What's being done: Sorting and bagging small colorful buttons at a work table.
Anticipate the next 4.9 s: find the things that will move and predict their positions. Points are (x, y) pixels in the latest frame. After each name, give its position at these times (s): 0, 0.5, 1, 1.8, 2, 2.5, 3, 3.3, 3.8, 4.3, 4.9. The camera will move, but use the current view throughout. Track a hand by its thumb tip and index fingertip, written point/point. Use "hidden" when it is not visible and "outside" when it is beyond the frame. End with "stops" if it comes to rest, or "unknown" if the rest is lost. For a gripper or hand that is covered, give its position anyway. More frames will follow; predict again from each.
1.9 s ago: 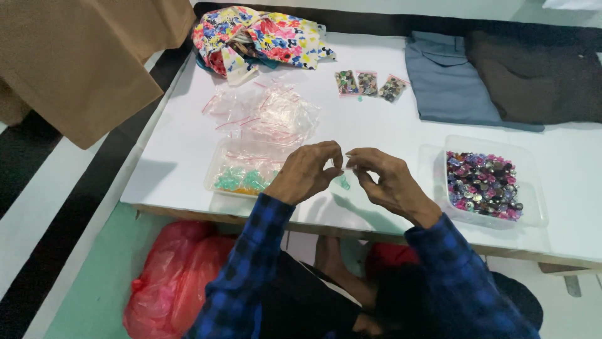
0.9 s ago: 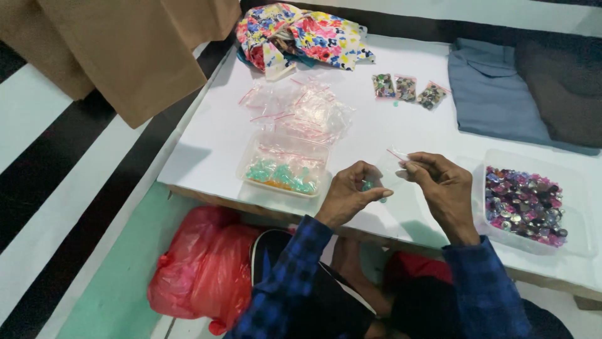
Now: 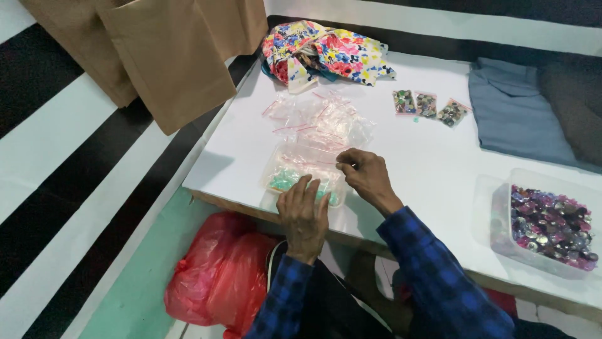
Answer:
left hand: (331, 193)/(319, 180) (333, 200)/(326, 189) (329, 194)/(316, 179) (326, 189)/(317, 178) (328, 192)/(319, 181) (331, 194)/(322, 175) (414, 197)/(420, 186) (519, 229)/(526, 220) (525, 212)/(535, 207) (539, 218)/(545, 197) (534, 206)/(539, 200)
right hand: (339, 164)/(338, 160) (325, 181)/(322, 173) (319, 184)/(320, 185) (325, 181)/(323, 175) (324, 183)/(325, 181) (325, 184)/(323, 174) (429, 180)/(429, 164) (549, 206)/(538, 200) (510, 218)/(508, 214) (556, 209)/(552, 205) (516, 222)/(516, 216)

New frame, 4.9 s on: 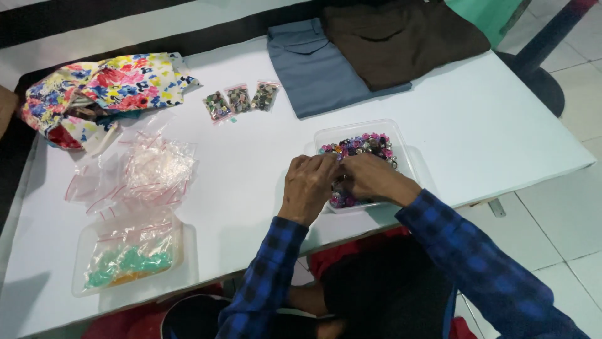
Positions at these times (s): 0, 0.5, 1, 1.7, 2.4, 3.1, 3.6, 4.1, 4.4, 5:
left hand: (336, 167)/(336, 160) (329, 168)/(330, 162) (328, 167)/(330, 159) (331, 168)/(330, 160) (332, 168)/(333, 163) (255, 212)/(253, 208) (248, 211)/(244, 204) (254, 211)/(253, 204) (255, 215)/(244, 196) (337, 184)/(339, 177)
right hand: (338, 183)/(339, 176) (349, 174)/(344, 164) (341, 179)/(341, 172) (346, 169)/(339, 162) (339, 163)/(336, 157) (256, 209)/(254, 202) (255, 211)/(250, 196) (255, 211)/(252, 197) (262, 212)/(259, 188) (374, 164)/(363, 165)

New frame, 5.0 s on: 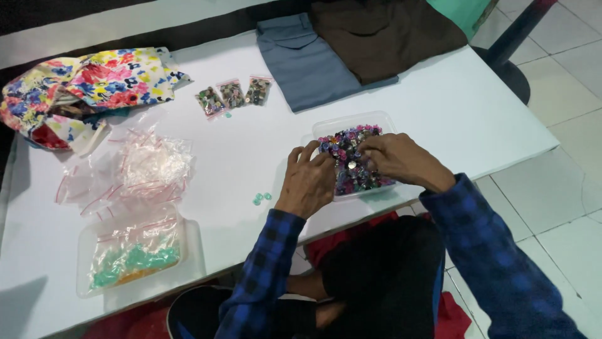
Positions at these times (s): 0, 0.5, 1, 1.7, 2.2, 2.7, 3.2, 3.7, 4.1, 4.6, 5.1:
left hand: (333, 173)/(335, 167) (327, 175)/(335, 163) (327, 176)/(334, 162) (326, 175)/(331, 157) (330, 173)/(331, 147) (339, 167)/(341, 160) (334, 162)/(336, 156) (326, 163)/(337, 157) stops
right hand: (368, 152)/(357, 154) (360, 172)/(349, 173) (350, 175)/(345, 170) (339, 176)/(339, 174) (346, 161)/(340, 154) (342, 163)/(336, 170) (359, 154)/(344, 153) (357, 167)/(343, 165) (365, 161)/(353, 156) (383, 160)/(366, 158) (379, 158)/(367, 157)

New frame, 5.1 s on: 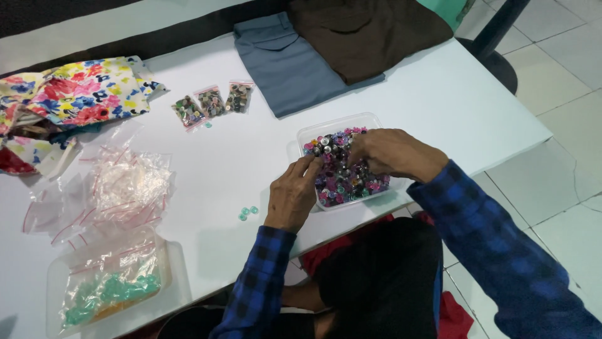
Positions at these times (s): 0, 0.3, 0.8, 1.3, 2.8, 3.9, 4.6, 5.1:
left hand: (309, 171)/(320, 163) (312, 173)/(322, 164) (313, 173)/(323, 164) (308, 173)/(309, 171) (239, 229)/(229, 221) (239, 227)/(234, 222) (240, 231)/(233, 219) (236, 232)/(233, 217)
right hand: (366, 162)/(354, 160) (365, 176)/(353, 176) (344, 175)/(340, 169) (329, 167)/(323, 156) (249, 228)/(250, 211) (247, 225)/(241, 208) stops

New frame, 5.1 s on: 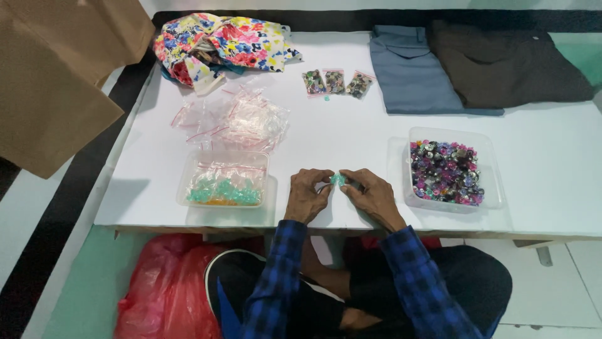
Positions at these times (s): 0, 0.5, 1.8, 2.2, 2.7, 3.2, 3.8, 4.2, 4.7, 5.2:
left hand: (330, 188)/(334, 174) (331, 187)/(335, 173) (333, 188)/(335, 174) (335, 184)/(335, 172) (337, 185)/(334, 171) (336, 183)/(334, 171) (339, 184)/(337, 169) (409, 193)/(414, 186) (426, 185)/(430, 179) (427, 185)/(431, 178)
right hand: (345, 187)/(342, 171) (343, 188)/(342, 172) (343, 187)/(342, 173) (343, 186)/(343, 173) (344, 183)/(342, 170) (344, 185)/(345, 170) (355, 184)/(356, 168) (446, 189)/(428, 183) (463, 188)/(441, 189) (479, 186)/(460, 183)

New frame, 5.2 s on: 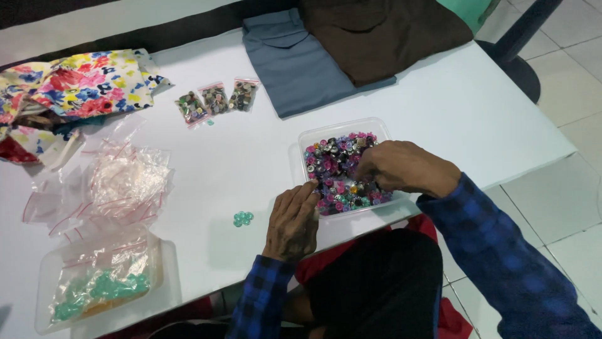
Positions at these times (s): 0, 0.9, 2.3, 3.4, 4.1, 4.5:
left hand: (315, 206)/(319, 194) (312, 212)/(314, 201) (320, 179)/(329, 170) (315, 184)/(329, 166) (325, 193)/(331, 189) (322, 188)/(332, 189)
right hand: (377, 179)/(360, 179) (372, 169)/(366, 174) (363, 146)/(347, 136) (367, 176)/(336, 172) (349, 189)/(350, 183) (369, 166)/(356, 162)

